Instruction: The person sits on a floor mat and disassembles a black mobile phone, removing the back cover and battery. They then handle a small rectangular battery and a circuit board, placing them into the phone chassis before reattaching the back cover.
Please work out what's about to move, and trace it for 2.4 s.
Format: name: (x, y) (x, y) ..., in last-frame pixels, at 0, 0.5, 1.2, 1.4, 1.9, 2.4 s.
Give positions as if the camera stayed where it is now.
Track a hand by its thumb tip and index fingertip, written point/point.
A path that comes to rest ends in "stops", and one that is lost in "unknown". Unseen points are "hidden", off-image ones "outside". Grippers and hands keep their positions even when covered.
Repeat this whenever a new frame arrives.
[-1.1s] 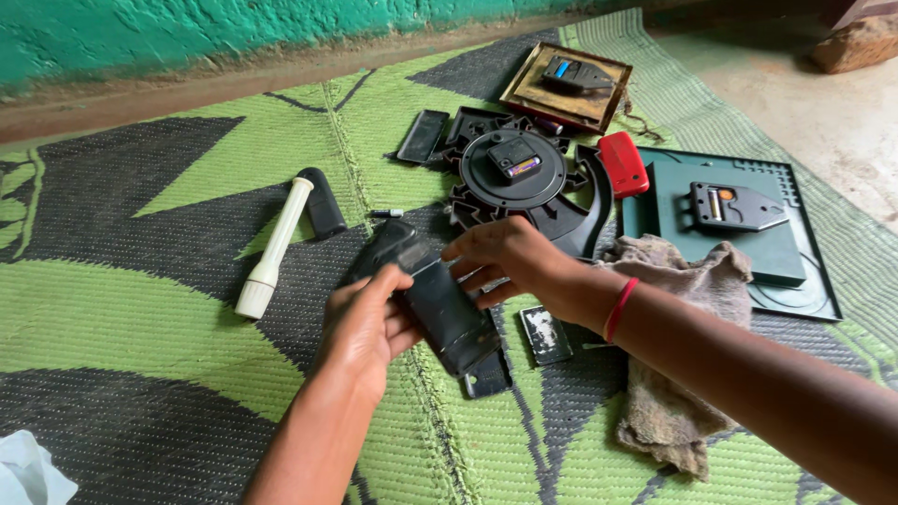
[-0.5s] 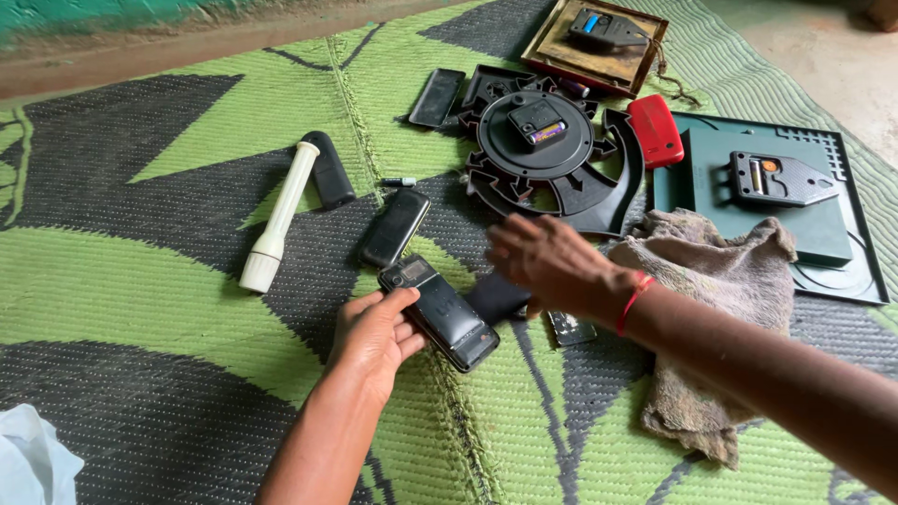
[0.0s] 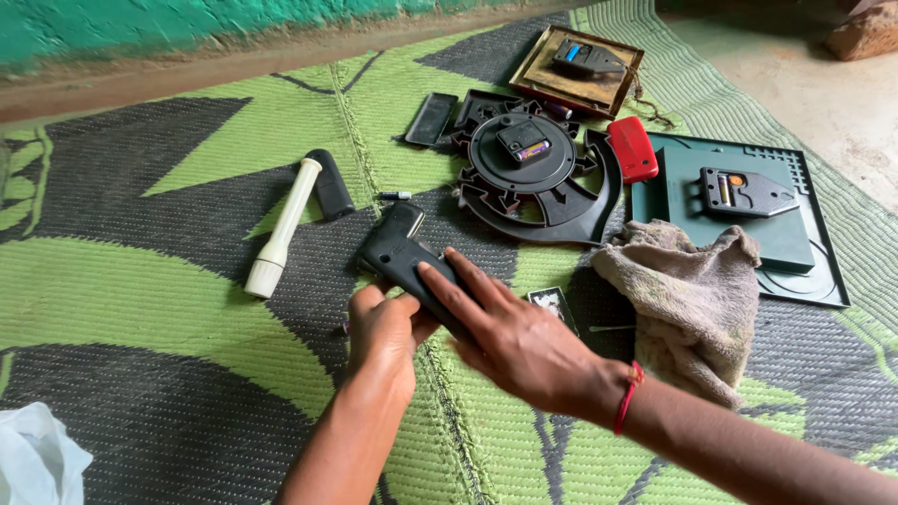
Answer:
black mobile phone: (425, 286) (444, 279) (448, 295) (448, 299) (449, 300) (475, 300)
black phone back cover: (428, 279) (451, 274) (453, 291) (453, 295) (455, 297) (483, 299)
left hand: (415, 297)/(415, 271) (380, 257)/(407, 256) (430, 266)/(441, 277) (431, 266)/(438, 276) (431, 270)/(437, 280) (459, 268)/(461, 275)
right hand: (450, 350)/(430, 267) (468, 346)/(455, 261) (462, 370)/(457, 279) (461, 367)/(457, 282) (460, 362)/(458, 278) (479, 354)/(489, 337)

